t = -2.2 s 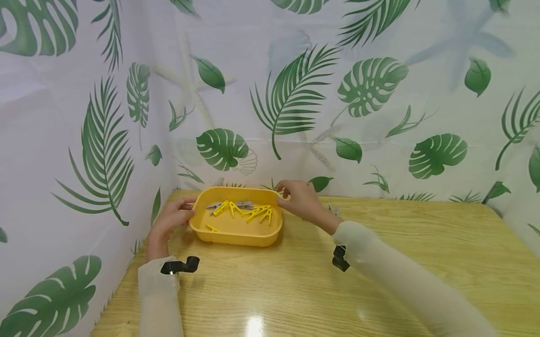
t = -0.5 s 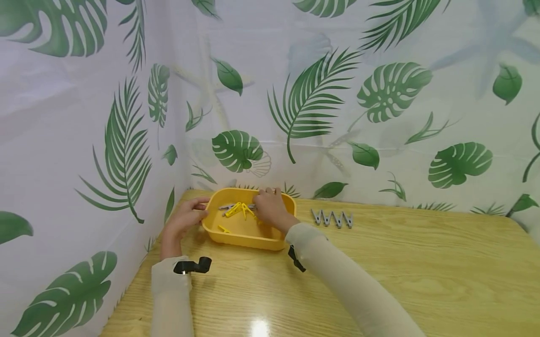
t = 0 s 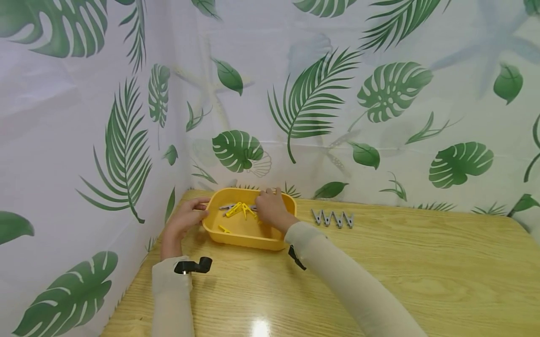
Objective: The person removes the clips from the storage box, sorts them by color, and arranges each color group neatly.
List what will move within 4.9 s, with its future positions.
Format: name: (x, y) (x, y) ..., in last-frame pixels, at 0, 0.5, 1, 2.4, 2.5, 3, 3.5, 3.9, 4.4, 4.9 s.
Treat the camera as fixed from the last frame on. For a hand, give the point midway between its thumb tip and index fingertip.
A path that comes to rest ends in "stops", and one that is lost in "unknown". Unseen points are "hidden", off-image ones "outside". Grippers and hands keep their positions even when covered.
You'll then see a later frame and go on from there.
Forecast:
gray clothespin: (254, 208) (257, 213) (257, 215) (336, 195) (347, 201) (369, 230) (366, 227) (363, 225) stops
right hand: (269, 206) (272, 210) (272, 216) (341, 193) (353, 199) (372, 218) (366, 214) (364, 213) (364, 210) (360, 199)

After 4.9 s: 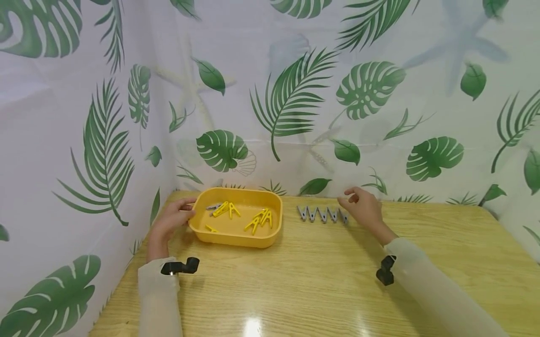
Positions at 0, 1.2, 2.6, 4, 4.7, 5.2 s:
gray clothespin: (214, 207) (214, 207) (214, 214) (216, 214) (249, 187) (311, 185)
right hand: (343, 194) (253, 188) (231, 205) (232, 211) (262, 187) (322, 188)

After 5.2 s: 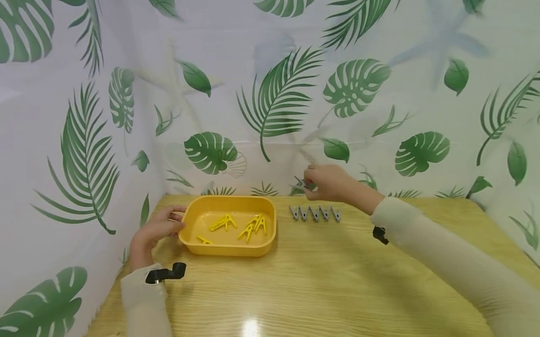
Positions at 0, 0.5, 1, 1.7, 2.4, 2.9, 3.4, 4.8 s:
gray clothespin: (301, 184) (342, 196) (351, 205) (351, 213) (346, 214) (346, 214) hidden (347, 216)
right hand: (313, 187) (350, 200) (358, 211) (358, 217) (354, 216) (351, 211) (308, 195) (259, 224)

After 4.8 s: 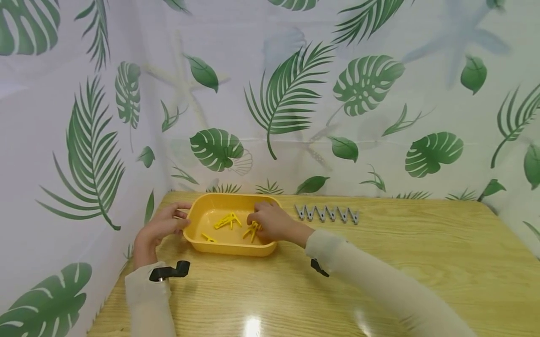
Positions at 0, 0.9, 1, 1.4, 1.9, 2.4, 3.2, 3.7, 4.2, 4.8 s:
yellow clothespin: (251, 231) (252, 235) (251, 235) (249, 234) (250, 225) (273, 211) (311, 229) (305, 233) stops
right hand: (264, 223) (266, 227) (266, 227) (264, 226) (263, 221) (284, 209) (320, 228) (314, 234) (311, 235) (309, 235)

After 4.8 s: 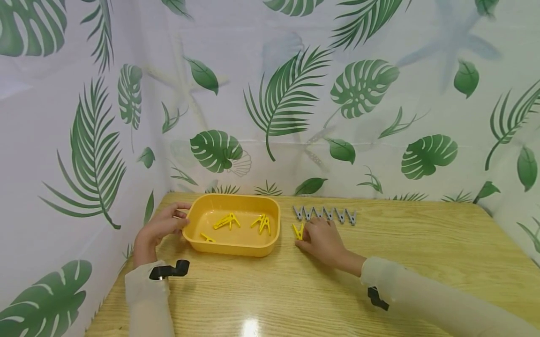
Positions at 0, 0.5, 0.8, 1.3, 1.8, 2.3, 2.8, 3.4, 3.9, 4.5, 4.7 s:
yellow clothespin: (265, 225) (265, 225) (265, 225) (265, 225) (263, 227) (261, 227) (259, 226) (257, 226) (259, 219) (266, 210) (274, 209)
right hand: (307, 235) (298, 209) (281, 206) (274, 213) (272, 216) (271, 218) (271, 216) (269, 215) (269, 214) (279, 210) (286, 209)

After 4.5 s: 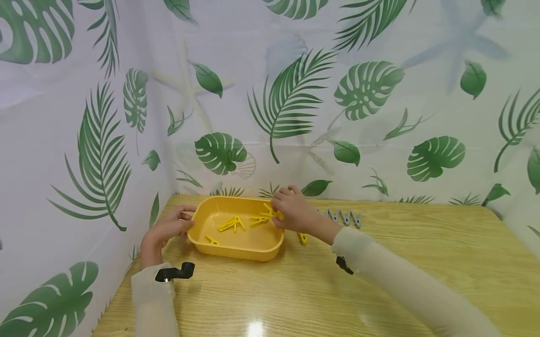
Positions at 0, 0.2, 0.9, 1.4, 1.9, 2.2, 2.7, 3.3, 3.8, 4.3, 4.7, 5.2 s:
yellow clothespin: (270, 212) (278, 210) (302, 219) (315, 231) (319, 236) (318, 236) (315, 236) (312, 234) (312, 232) (313, 236) (314, 239) hidden
right hand: (283, 212) (290, 211) (312, 219) (324, 229) (330, 234) (328, 236) (325, 238) (324, 236) (323, 233) (318, 225) (298, 210) (269, 212)

